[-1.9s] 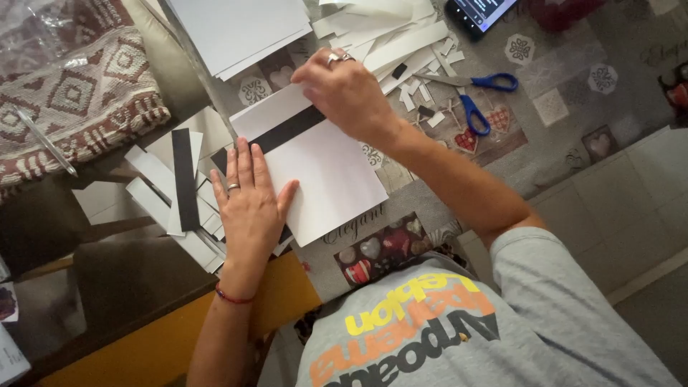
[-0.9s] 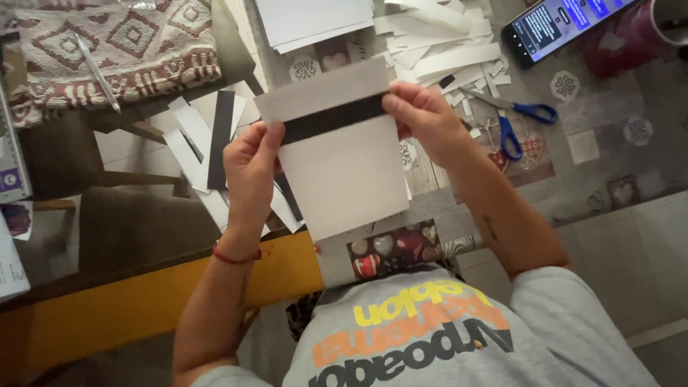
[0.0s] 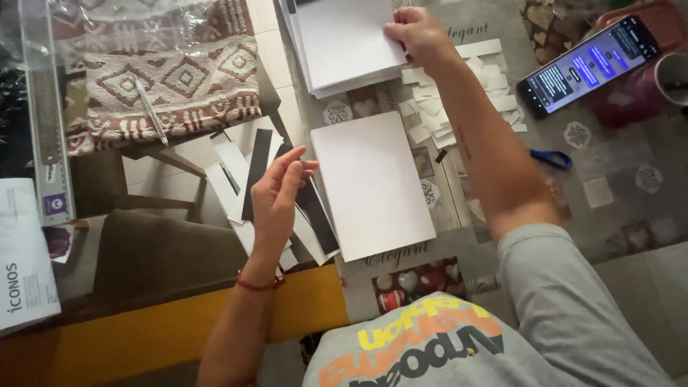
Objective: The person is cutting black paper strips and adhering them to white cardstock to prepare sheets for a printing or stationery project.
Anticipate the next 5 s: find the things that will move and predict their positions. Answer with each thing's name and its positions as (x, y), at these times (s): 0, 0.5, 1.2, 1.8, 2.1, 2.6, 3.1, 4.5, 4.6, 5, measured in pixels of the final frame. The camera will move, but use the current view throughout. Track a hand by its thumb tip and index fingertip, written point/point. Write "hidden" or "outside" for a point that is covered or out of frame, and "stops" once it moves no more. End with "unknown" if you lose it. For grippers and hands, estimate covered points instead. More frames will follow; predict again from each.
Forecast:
white cardstock sheet with black stripe: (346, 29) (363, 61) stops
smartphone: (588, 67) (588, 67) (588, 67) (589, 69) (552, 63) (536, 68) (538, 78) (531, 85) stops
black strip with white backing: (257, 170) (257, 170) (257, 170) (257, 170) (257, 170) (257, 170) (257, 170) (254, 161) (256, 157) (295, 154)
left hand: (297, 167)/(304, 148) (302, 168)/(307, 150) (310, 172)/(317, 155) (308, 172)/(315, 155) (309, 172)/(316, 155) (310, 172)/(316, 154) (312, 170)/(317, 153) (254, 177)/(243, 163) (245, 174)/(243, 169) (278, 165)/(282, 163)
right hand: (384, 30)/(389, 33) (390, 33)/(405, 25) (589, 108)/(611, 96) (589, 82)/(584, 79) (571, 55)/(560, 52) (556, 57)/(558, 59) (524, 102)/(556, 73) (445, 185)/(445, 155) (451, 184)/(451, 157) (442, 184)/(435, 166)

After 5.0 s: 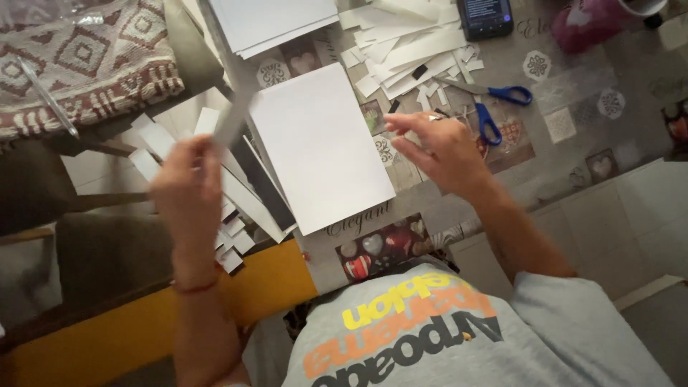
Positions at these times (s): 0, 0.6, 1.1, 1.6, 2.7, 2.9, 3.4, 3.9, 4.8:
black strip with white backing: (226, 129) (356, 163) (395, 170) (392, 164) (321, 120) (321, 120) (311, 125) stops
left hand: (209, 144)/(213, 142) (345, 179)/(347, 166) (375, 148)/(389, 144) (390, 170)/(389, 156) (284, 162)/(251, 111) (287, 178)/(243, 129) (288, 180)/(258, 137) (286, 180)/(255, 136) (285, 179)/(276, 146)
right hand: (394, 141)/(385, 122) (370, 133)/(362, 131) (453, 124)/(450, 125) (483, 124)/(503, 96) (415, 132)/(414, 99) (364, 129)/(367, 87) (359, 128)/(358, 88) (364, 114)/(357, 80) (358, 107)/(355, 68)

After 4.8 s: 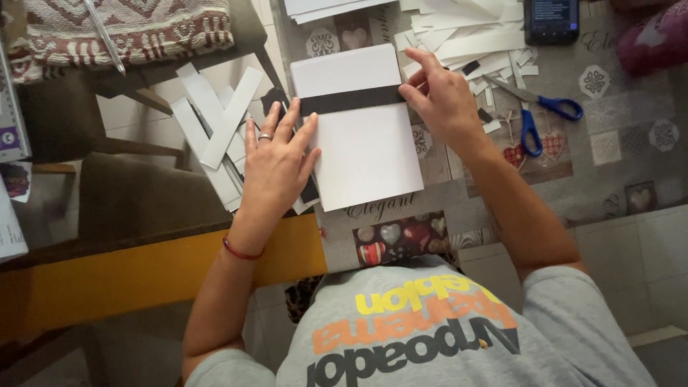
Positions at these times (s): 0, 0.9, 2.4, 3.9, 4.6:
black strip with white backing: (351, 100) (352, 97) (404, 74) (459, 52) (466, 57)
blue-handled scissors: (530, 106) (530, 106) (533, 113) (493, 105) (493, 106)
left hand: (318, 150)/(314, 116) (318, 151)/(314, 115) (419, 73)/(415, 80) (463, 57)/(455, 72) (474, 62)/(463, 77)
right hand: (403, 91)/(408, 50) (405, 83)/(407, 43) (540, 137)/(563, 109) (481, 130)/(479, 119) (483, 130)/(480, 125)

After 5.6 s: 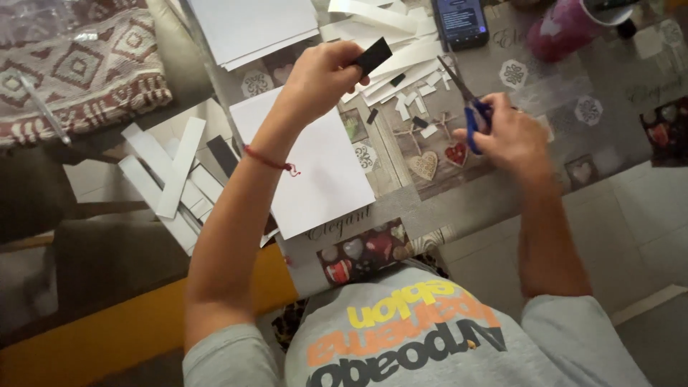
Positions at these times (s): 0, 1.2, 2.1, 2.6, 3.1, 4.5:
black strip with white backing: (346, 75) (278, 176) (262, 177) (260, 174) stops
left hand: (351, 74)/(366, 77) (291, 170)/(299, 158) (274, 171)/(280, 157) (271, 170)/(278, 156) stops
right hand: (453, 133)/(484, 107) (479, 51)/(460, 33) (480, 42)/(472, 23) (484, 39)/(487, 10) (471, 37)/(462, 20) (471, 30)/(450, 12)

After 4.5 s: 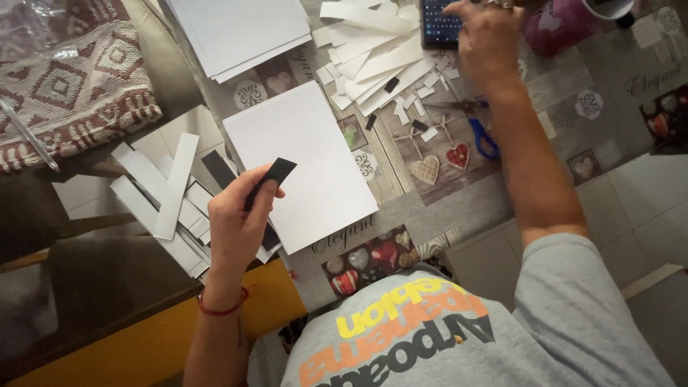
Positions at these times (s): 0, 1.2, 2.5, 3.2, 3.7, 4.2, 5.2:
right hand: (469, 28)/(448, 10) (468, 38)/(450, 27) (474, 25)/(466, 3) (471, 22)/(460, 1) (467, 27)/(452, 6) (467, 22)/(452, 0) (458, 29)/(442, 9)

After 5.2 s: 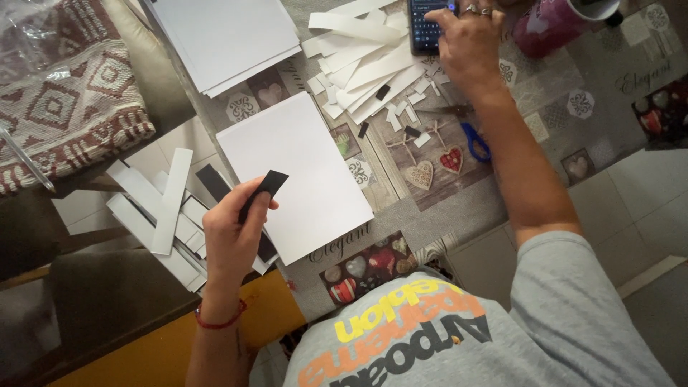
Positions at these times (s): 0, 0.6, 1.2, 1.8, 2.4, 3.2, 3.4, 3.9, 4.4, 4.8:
right hand: (446, 34)/(429, 14) (459, 43)/(444, 33) (454, 32)/(436, 18) (459, 27)/(443, 7) (450, 33)/(437, 17) (456, 30)/(442, 14) (459, 29)/(445, 13) (469, 27)/(458, 13) (453, 30)/(437, 16) (446, 33)/(426, 16)

